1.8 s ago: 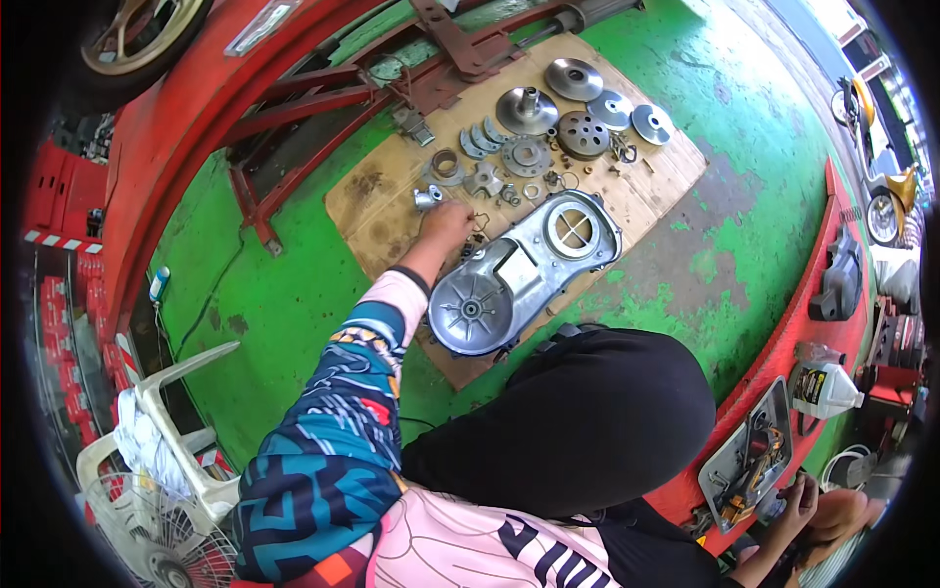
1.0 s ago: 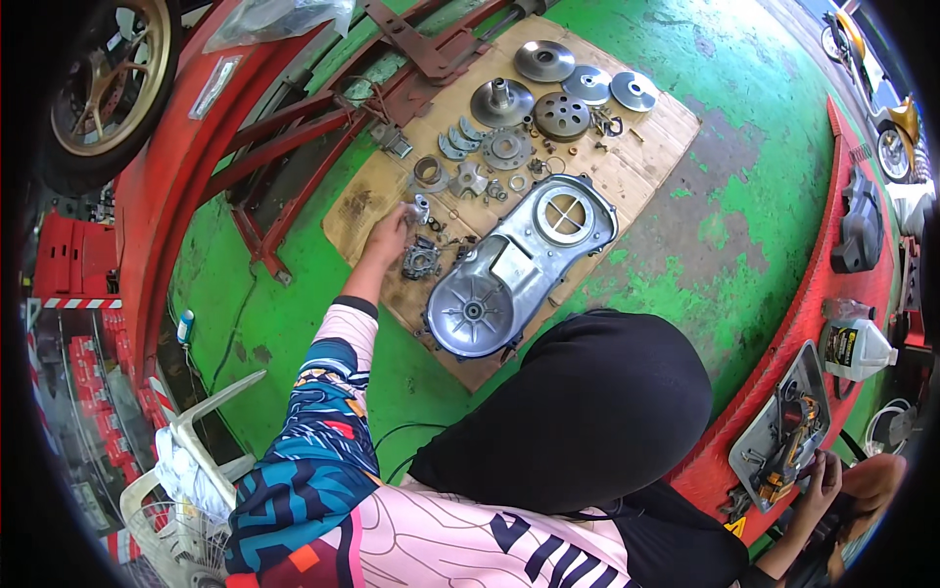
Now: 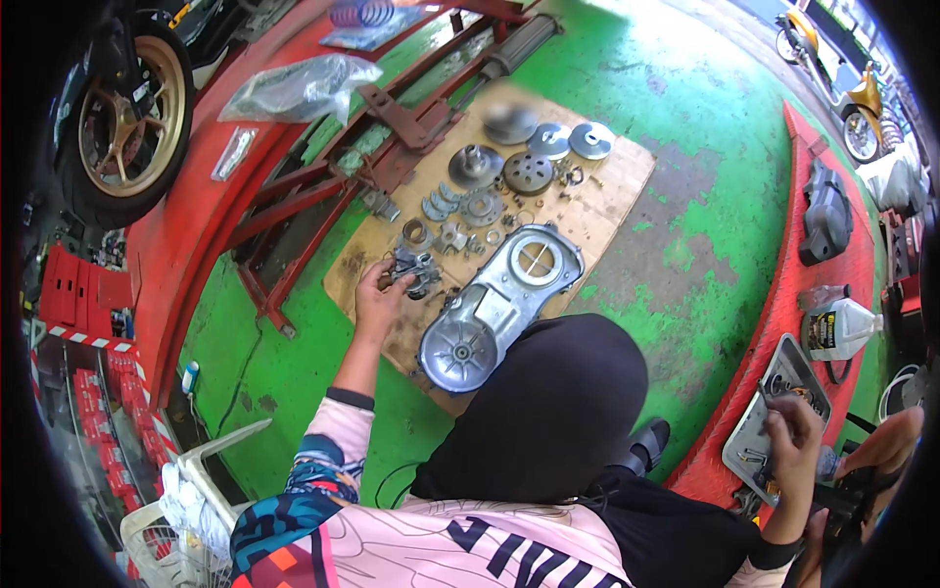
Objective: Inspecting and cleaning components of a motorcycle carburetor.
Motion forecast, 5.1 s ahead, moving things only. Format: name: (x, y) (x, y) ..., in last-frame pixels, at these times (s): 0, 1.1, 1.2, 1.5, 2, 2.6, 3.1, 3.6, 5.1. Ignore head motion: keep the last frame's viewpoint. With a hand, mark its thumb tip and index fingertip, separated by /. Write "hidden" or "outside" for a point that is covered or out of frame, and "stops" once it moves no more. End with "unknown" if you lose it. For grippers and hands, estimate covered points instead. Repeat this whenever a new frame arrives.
silver carburetor throttle body: (413, 270) (744, 295) (732, 300) (735, 309) (731, 316) (737, 326) (741, 334) (759, 364) (851, 370)
thin black rubber O-ring: hidden hidden (717, 299) (716, 304) (714, 316) (715, 329) (710, 342) hidden hidden
left hand: (412, 278)/(400, 263) (692, 251)/(717, 226) (712, 288)/(732, 252) (704, 295)/(708, 285) (709, 300)/(714, 286) (729, 319)/(735, 219) (730, 325)/(748, 284) (749, 385)/(781, 301) (737, 394)/(751, 299)
right hand: (773, 420)/(773, 411) (755, 304)/(749, 268) (739, 305)/(737, 273) (740, 307)/(733, 277) (743, 314)/(733, 288) (742, 329)/(741, 285) (730, 336)/(734, 301) (778, 360)/(776, 336) (864, 383)/(856, 356)

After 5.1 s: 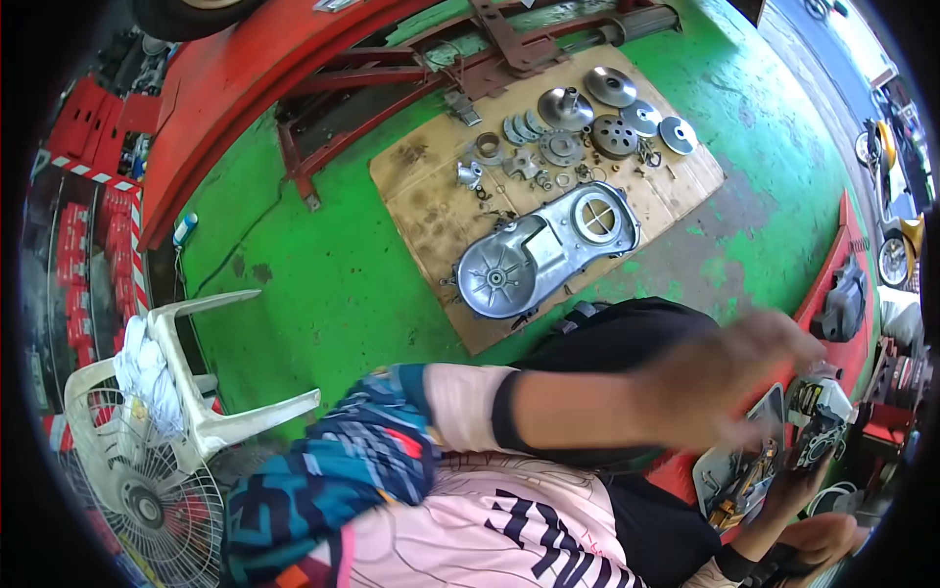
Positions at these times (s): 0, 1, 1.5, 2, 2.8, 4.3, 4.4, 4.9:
silver carburetor throttle body: (817, 438) (802, 480) (805, 470) (806, 461) (795, 475) (758, 473) (754, 436) (779, 364)
silver transmission cover: (545, 250) (533, 252) (508, 252) (397, 229) (409, 232) (559, 351) stops
small metal intake manifold: (468, 175) (468, 175) (468, 175) (468, 175) (468, 175) (464, 158) (437, 125) (798, 151)
left hand: (756, 406)/(795, 325) (504, 241)/(506, 227) (470, 263)/(466, 247) (382, 256)/(378, 252) (383, 260)/(372, 260) (418, 166)/(414, 156) (388, 136)/(386, 114) (644, 115)/(654, 76)
right hand: (828, 452)/(828, 427) (812, 495)/(807, 483) (815, 485)/(816, 470) (816, 475)/(815, 460) (803, 489)/(807, 472) (782, 482)/(776, 466) (779, 446)/(771, 426) (804, 369)/(794, 337)

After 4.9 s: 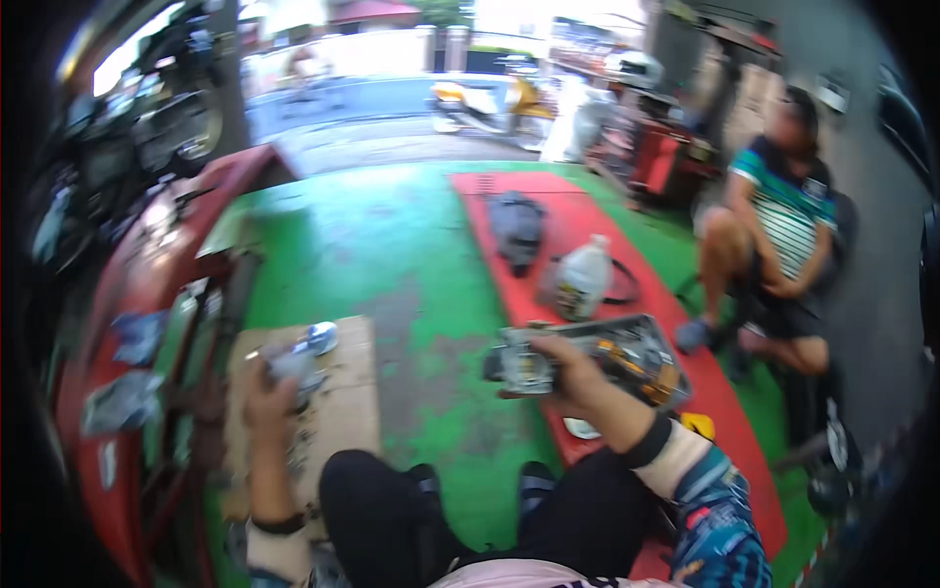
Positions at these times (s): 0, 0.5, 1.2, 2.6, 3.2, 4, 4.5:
silver carburetor throttle body: (521, 362) (511, 337) (507, 338) (503, 347) (504, 348) (504, 339) (476, 375)
small metal intake manifold: (286, 370) (412, 318) (446, 353) (470, 360) (472, 360) (465, 357) hidden
left hand: (295, 381)/(275, 349) (432, 314)/(427, 296) (467, 378)/(454, 330) (490, 374)/(471, 340) (490, 374)/(475, 341) (491, 369)/(478, 331) (493, 402)/(464, 318)
right hand: (536, 336)/(508, 335) (542, 308)/(504, 310) (528, 342)/(519, 308) (521, 356)/(509, 323) (524, 355)/(511, 323) (515, 361)/(515, 312) (503, 421)/(496, 341)

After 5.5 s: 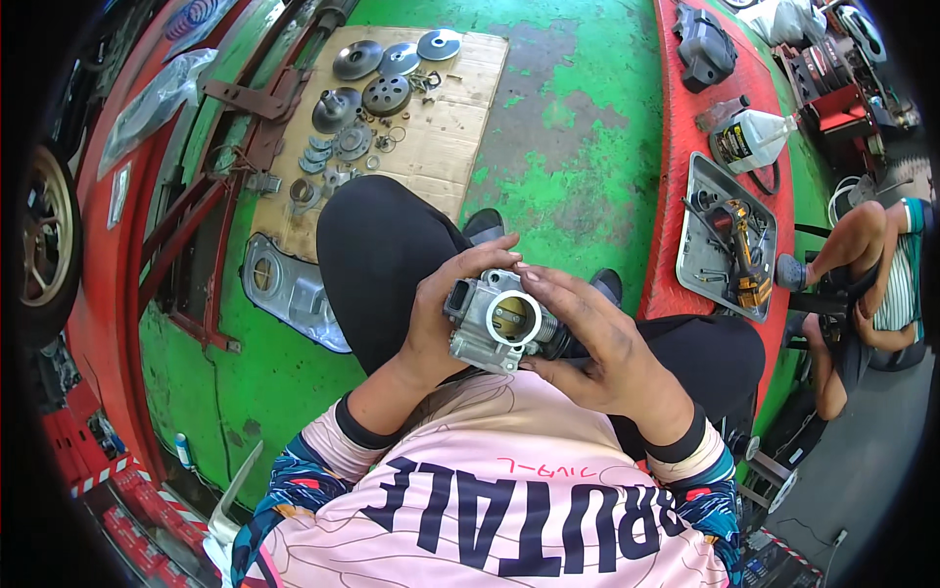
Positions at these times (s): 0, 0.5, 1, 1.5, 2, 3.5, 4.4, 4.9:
silver carburetor throttle body: (499, 320) (489, 360) (505, 359) (487, 347) (378, 361) (291, 303) (287, 311) (294, 282)
left hand: (523, 327)/(514, 255) (503, 376)/(495, 302) (516, 379)/(491, 310) (507, 367)/(461, 307) (363, 355)/(345, 316) (264, 280)/(253, 263) (268, 294)/(244, 267) (266, 273)/(262, 244)
right hand: (531, 367)/(531, 279) (531, 396)/(512, 319) (543, 386)/(532, 331) (545, 374)/(501, 311) (402, 257)/(398, 251) (368, 281)/(363, 278) (356, 271)/(349, 271) (368, 246)/(368, 242)

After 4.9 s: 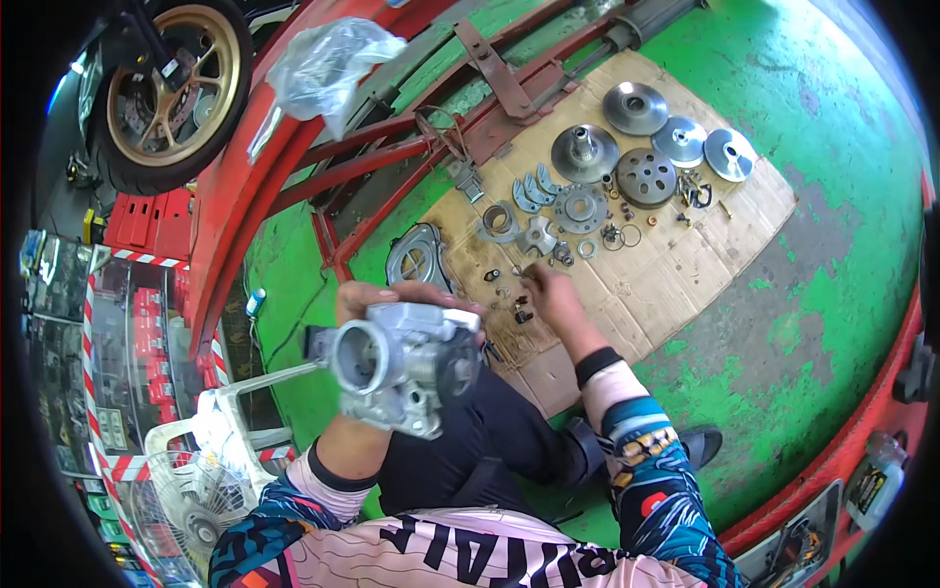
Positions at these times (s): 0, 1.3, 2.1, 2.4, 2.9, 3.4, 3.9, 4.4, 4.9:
silver carburetor throttle body: (397, 365) (521, 512) (567, 534) (594, 518) (612, 536) (615, 539) (612, 549) outside outside
small steel bolt: hidden (510, 570) (570, 575) (603, 548) (611, 566) outside hidden hidden hidden
left hand: (372, 340)/(393, 291) (524, 535)/(533, 482) (573, 545)/(583, 499) (594, 545)/(618, 472) (594, 566)/(649, 493) (608, 552)/(646, 499) (591, 566)/(644, 518) outside/(619, 568) outside/(615, 573)
right hand: (533, 283)/(536, 278) outside/(513, 586) outside outside outside/(696, 544) outside outside outside outside

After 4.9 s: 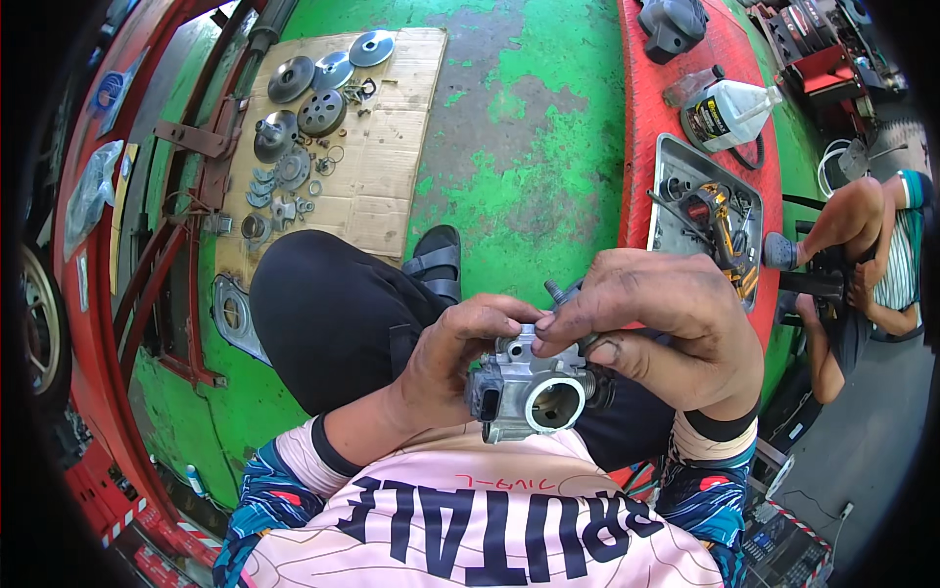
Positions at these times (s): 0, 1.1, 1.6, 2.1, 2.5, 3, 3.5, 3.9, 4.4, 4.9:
silver carburetor throttle body: (533, 385) (386, 352) (424, 349) (436, 368) (463, 355) (540, 352) (552, 353) (557, 353) (568, 360) (570, 368)
dark hex key: hidden (728, 266) (678, 261) (655, 259) (646, 270) (591, 330) (565, 328) (560, 338) (579, 342) (587, 346)
left hand: (534, 422)/(521, 328) (397, 316)/(380, 257) (423, 331)/(409, 292) (433, 347)/(422, 309) (482, 373)/(450, 294) (538, 372)/(524, 301) (545, 367)/(534, 302) (553, 374)/(541, 300) (547, 362)/(554, 304) (553, 366)/(563, 307)
right hand: (586, 382)/(567, 331) (437, 313)/(443, 303) (603, 194)/(605, 192) (666, 269)/(663, 265) (694, 237)/(697, 228) (624, 346)/(638, 290) (596, 329)/(591, 295) (591, 356)/(587, 345) (617, 361)/(613, 325) (605, 373)/(599, 351)

